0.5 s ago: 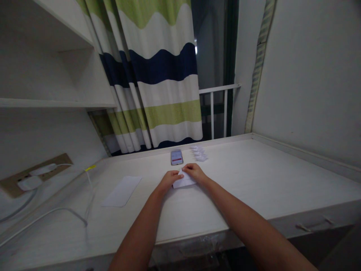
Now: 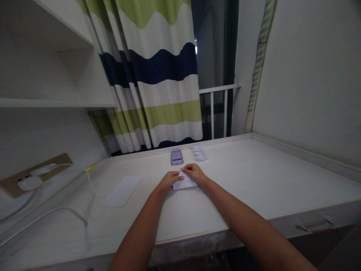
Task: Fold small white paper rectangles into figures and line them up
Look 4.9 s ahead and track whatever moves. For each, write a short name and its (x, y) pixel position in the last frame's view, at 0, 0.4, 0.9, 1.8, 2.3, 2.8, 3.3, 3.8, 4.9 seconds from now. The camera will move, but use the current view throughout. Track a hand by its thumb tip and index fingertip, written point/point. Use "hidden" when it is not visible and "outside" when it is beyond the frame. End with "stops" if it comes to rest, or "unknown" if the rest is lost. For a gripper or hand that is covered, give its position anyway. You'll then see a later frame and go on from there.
folded white paper: (184, 181) (185, 181) (185, 181) (184, 180) (185, 178) (185, 176) (184, 179) (177, 171) (176, 172)
left hand: (185, 178)/(184, 179) (186, 178)/(184, 179) (186, 178)/(184, 180) (184, 174)/(184, 180) (184, 172)/(183, 180) (182, 171)/(182, 176) (185, 176)/(184, 178) (178, 169)/(177, 167) (177, 169)/(176, 169)
right hand: (181, 169)/(183, 174) (181, 170)/(182, 174) (181, 171)/(182, 175) (181, 171)/(182, 173) (183, 169)/(183, 171) (184, 167)/(185, 170) (181, 170)/(182, 173) (182, 172)/(180, 165) (182, 173)/(180, 169)

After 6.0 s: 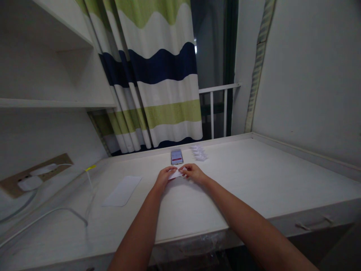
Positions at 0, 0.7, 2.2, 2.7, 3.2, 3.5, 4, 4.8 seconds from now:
folded white paper: (176, 174) (179, 173) (180, 170) (180, 169) stops
right hand: (179, 171)/(179, 172) (182, 167)/(182, 172) (183, 168)/(184, 169) (183, 167)/(185, 169) (183, 166)/(186, 169) (183, 166)/(186, 166) (183, 166)/(186, 164) (181, 170)/(183, 164)

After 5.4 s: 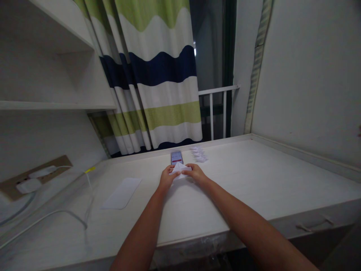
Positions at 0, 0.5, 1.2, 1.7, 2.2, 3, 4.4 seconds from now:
left hand: (181, 172)/(177, 168) (180, 172)/(177, 168) (178, 171)/(175, 167) (178, 168)/(178, 166) (176, 168)/(175, 162) (171, 168)/(173, 168) (176, 170)/(175, 166)
right hand: (182, 173)/(182, 170) (182, 171)/(183, 168) (183, 167)/(187, 170) (187, 164)/(188, 166) (188, 164)/(190, 165) (188, 166)/(187, 162) (187, 167)/(185, 164)

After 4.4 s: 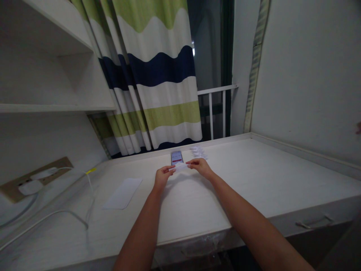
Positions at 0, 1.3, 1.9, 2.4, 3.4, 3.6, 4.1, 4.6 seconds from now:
folded white paper: (180, 169) (181, 172) (182, 173) (183, 176) (183, 173) (182, 171) (182, 174) (183, 175)
left hand: (176, 170)/(175, 166) (179, 171)/(179, 171) (180, 171)/(181, 171) (181, 171)/(182, 173) (180, 170)/(181, 173) (178, 169)/(179, 169) (181, 173)/(181, 173) (185, 178)/(181, 177)

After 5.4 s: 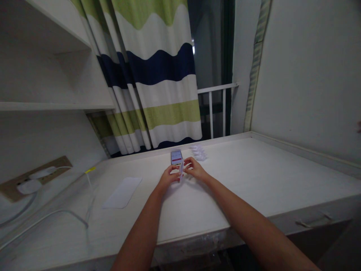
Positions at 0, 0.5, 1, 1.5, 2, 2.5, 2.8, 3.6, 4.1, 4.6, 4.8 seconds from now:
right hand: (183, 170)/(185, 163) (185, 173)/(184, 170) (185, 171)/(183, 169) (186, 170)/(182, 167) (185, 170)/(181, 168) (183, 171)/(180, 168) (183, 170)/(180, 167) (183, 166)/(180, 167) (183, 165)/(183, 164) (183, 167)/(182, 167) (182, 169)/(181, 169)

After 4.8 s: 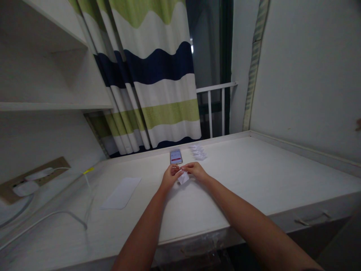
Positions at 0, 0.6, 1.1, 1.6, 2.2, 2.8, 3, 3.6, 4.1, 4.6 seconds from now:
folded white paper: (183, 178) (183, 177) (183, 177) (183, 178) (183, 176) (183, 173) (181, 173) (181, 171) stops
left hand: (183, 172)/(179, 169) (183, 171)/(180, 170) (183, 172)/(183, 175) (184, 172)/(182, 178) (182, 172)/(182, 177) (180, 169)/(180, 174) (180, 169)/(180, 172) stops

